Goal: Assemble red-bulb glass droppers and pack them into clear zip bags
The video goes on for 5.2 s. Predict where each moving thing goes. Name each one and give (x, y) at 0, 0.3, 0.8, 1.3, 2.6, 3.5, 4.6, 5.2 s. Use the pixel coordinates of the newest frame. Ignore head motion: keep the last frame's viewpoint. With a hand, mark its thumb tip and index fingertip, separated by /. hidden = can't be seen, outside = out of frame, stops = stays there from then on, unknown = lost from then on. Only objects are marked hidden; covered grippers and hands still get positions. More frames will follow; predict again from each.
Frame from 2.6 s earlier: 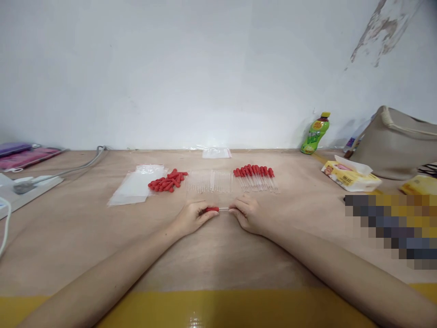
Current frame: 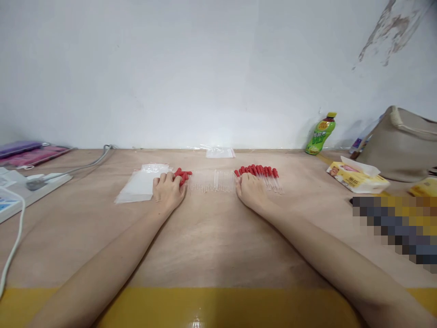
red rubber bulb: hidden hidden (210, 196) (216, 207) (217, 206) (217, 207) hidden hidden
clear glass dropper tube: hidden (240, 194) (242, 191) (232, 204) (232, 205) (230, 208) hidden hidden
left hand: (185, 183)/(180, 182) (186, 183)/(178, 184) (205, 199)/(203, 196) (220, 209)/(222, 207) (222, 210)/(224, 207) (222, 211)/(223, 207) (216, 208)/(221, 202) (189, 184)/(187, 184)
right hand: (239, 182)/(242, 182) (245, 197)/(248, 199) (248, 197)/(241, 194) (240, 205)/(235, 205) (239, 206)/(237, 208) (230, 209)/(231, 213) (238, 176)/(242, 182) (243, 196)/(245, 198)

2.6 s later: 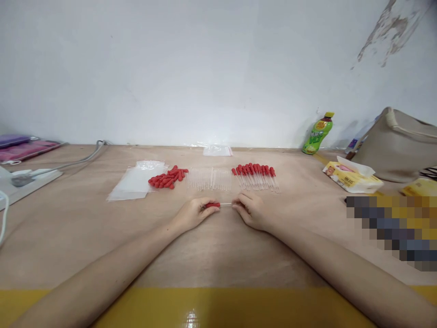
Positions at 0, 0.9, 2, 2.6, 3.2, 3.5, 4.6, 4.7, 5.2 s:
red rubber bulb: hidden hidden hidden hidden hidden (201, 205) (213, 206) stops
clear glass dropper tube: hidden hidden hidden hidden (234, 203) (232, 205) (224, 206) stops
left hand: (218, 209)/(220, 206) (218, 210)/(219, 206) (213, 206)/(218, 201) (185, 182)/(183, 182) (182, 174)/(178, 176) (201, 206)/(202, 205) (213, 208)/(217, 206) (213, 209)/(217, 208) (216, 212)/(218, 207)
right hand: (235, 205)/(233, 207) (226, 208)/(227, 212) (235, 175)/(239, 181) (240, 195)/(242, 197) (239, 203)/(243, 204) (238, 204)/(241, 204) (231, 206)/(228, 210) (231, 207)/(229, 211) (229, 209)/(229, 211)

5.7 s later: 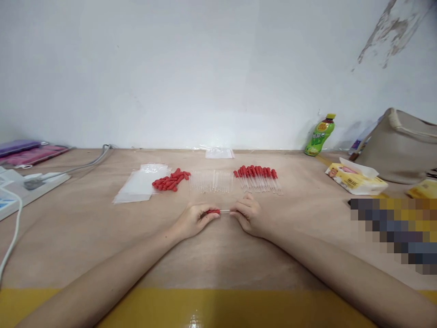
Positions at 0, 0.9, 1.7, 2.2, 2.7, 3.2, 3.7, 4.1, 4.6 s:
red rubber bulb: (214, 211) (231, 189) hidden hidden hidden hidden hidden hidden hidden
clear glass dropper tube: (227, 211) (242, 197) hidden hidden hidden hidden hidden hidden hidden
red rubber bulb: hidden hidden hidden hidden hidden (193, 166) (211, 202) (211, 203) (213, 206)
clear glass dropper tube: hidden hidden hidden (233, 193) (232, 204) (233, 205) (230, 199) (226, 202) (226, 207)
left hand: (218, 214)/(221, 213) (213, 211)/(216, 199) (213, 211)/(215, 208) (196, 193)/(196, 194) (191, 171)/(189, 174) (195, 167)/(195, 169) (212, 203)/(210, 203) (215, 207)/(210, 204) (216, 208)/(217, 209)
right hand: (232, 212)/(231, 215) (243, 199)/(244, 204) (240, 176)/(244, 182) (238, 192)/(241, 195) (239, 206)/(241, 207) (241, 205)/(241, 206) (239, 202)/(234, 201) (234, 205)/(229, 205) (232, 210)/(227, 211)

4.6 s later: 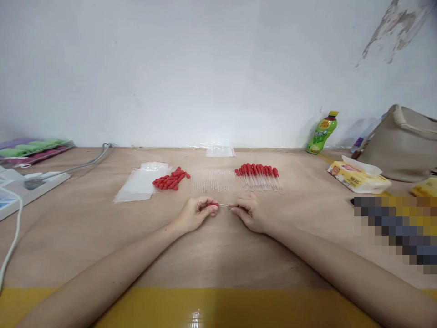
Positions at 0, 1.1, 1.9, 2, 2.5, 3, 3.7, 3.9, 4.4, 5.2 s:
red rubber bulb: (214, 205) (214, 208) (214, 209) (214, 210) (214, 210) (237, 173) hidden hidden hidden hidden
clear glass dropper tube: (227, 206) (228, 208) (228, 209) (228, 210) (227, 210) (245, 186) hidden hidden hidden hidden
left hand: (217, 207)/(218, 207) (219, 212)/(220, 209) (219, 213)/(220, 209) (220, 214)/(220, 210) (219, 214)/(221, 210) (213, 206)/(214, 200) (213, 206)/(214, 204) (213, 206)/(214, 204) (198, 188)/(197, 190) (194, 172)/(191, 175)
right hand: (233, 209)/(228, 210) (234, 208)/(231, 212) (233, 208)/(232, 212) (232, 209)/(231, 214) (230, 209)/(235, 220) (246, 187)/(248, 195) (239, 175)/(245, 181) (236, 176)/(240, 181) (238, 186)/(241, 191) (242, 204)/(246, 208)

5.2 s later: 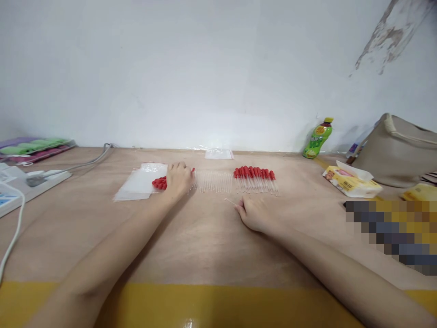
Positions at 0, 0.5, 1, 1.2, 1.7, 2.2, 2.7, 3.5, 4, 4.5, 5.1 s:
red rubber bulb: (192, 170) (208, 210) (209, 206) (210, 208) (210, 211) (209, 212) (208, 212) hidden hidden hidden hidden
clear glass dropper tube: (233, 202) (230, 201) (222, 208) (222, 209) (222, 211) (223, 212) (221, 213) hidden hidden hidden hidden
left hand: (193, 173)/(190, 176) (212, 212)/(211, 209) (211, 207)/(214, 209) (212, 209)/(214, 212) (213, 213)/(216, 213) (213, 216)/(216, 214) (213, 216)/(216, 213) (207, 208)/(209, 205) (207, 208)/(209, 206) (207, 207)/(208, 205) (183, 174)/(182, 171)
right hand: (238, 205)/(242, 209) (239, 203)/(237, 204) (231, 211)/(226, 212) (230, 211)/(226, 214) (232, 211)/(227, 212) (229, 212)/(228, 216) (225, 212)/(226, 219) (244, 177)/(244, 181) (235, 179)/(237, 184) (235, 183)/(236, 185) (233, 206)/(228, 203)

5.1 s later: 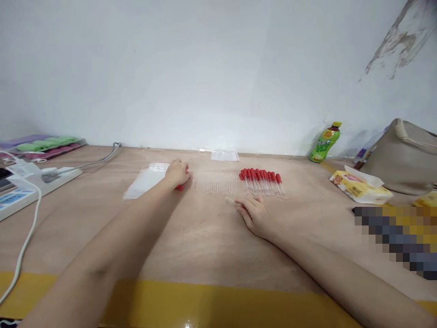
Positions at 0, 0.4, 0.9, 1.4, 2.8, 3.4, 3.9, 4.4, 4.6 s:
red rubber bulb: hidden (190, 169) (214, 201) (215, 200) (216, 210) (217, 215) (238, 186) (278, 177) (276, 176)
clear glass dropper tube: (234, 202) (234, 201) (231, 202) (228, 205) (230, 210) (230, 216) (250, 204) hidden hidden
left hand: (189, 174)/(188, 171) (193, 170)/(191, 169) (218, 204)/(213, 202) (220, 205)/(218, 202) (222, 215)/(223, 214) (223, 219)/(228, 217) (216, 211)/(219, 198) (216, 211)/(219, 207) (216, 211)/(219, 208)
right hand: (240, 207)/(235, 204) (241, 207)/(235, 205) (239, 208)/(234, 206) (234, 211)/(231, 208) (235, 211)/(231, 212) (231, 214)/(230, 223) (247, 197)/(248, 206) (272, 180)/(274, 185) (269, 178)/(271, 182)

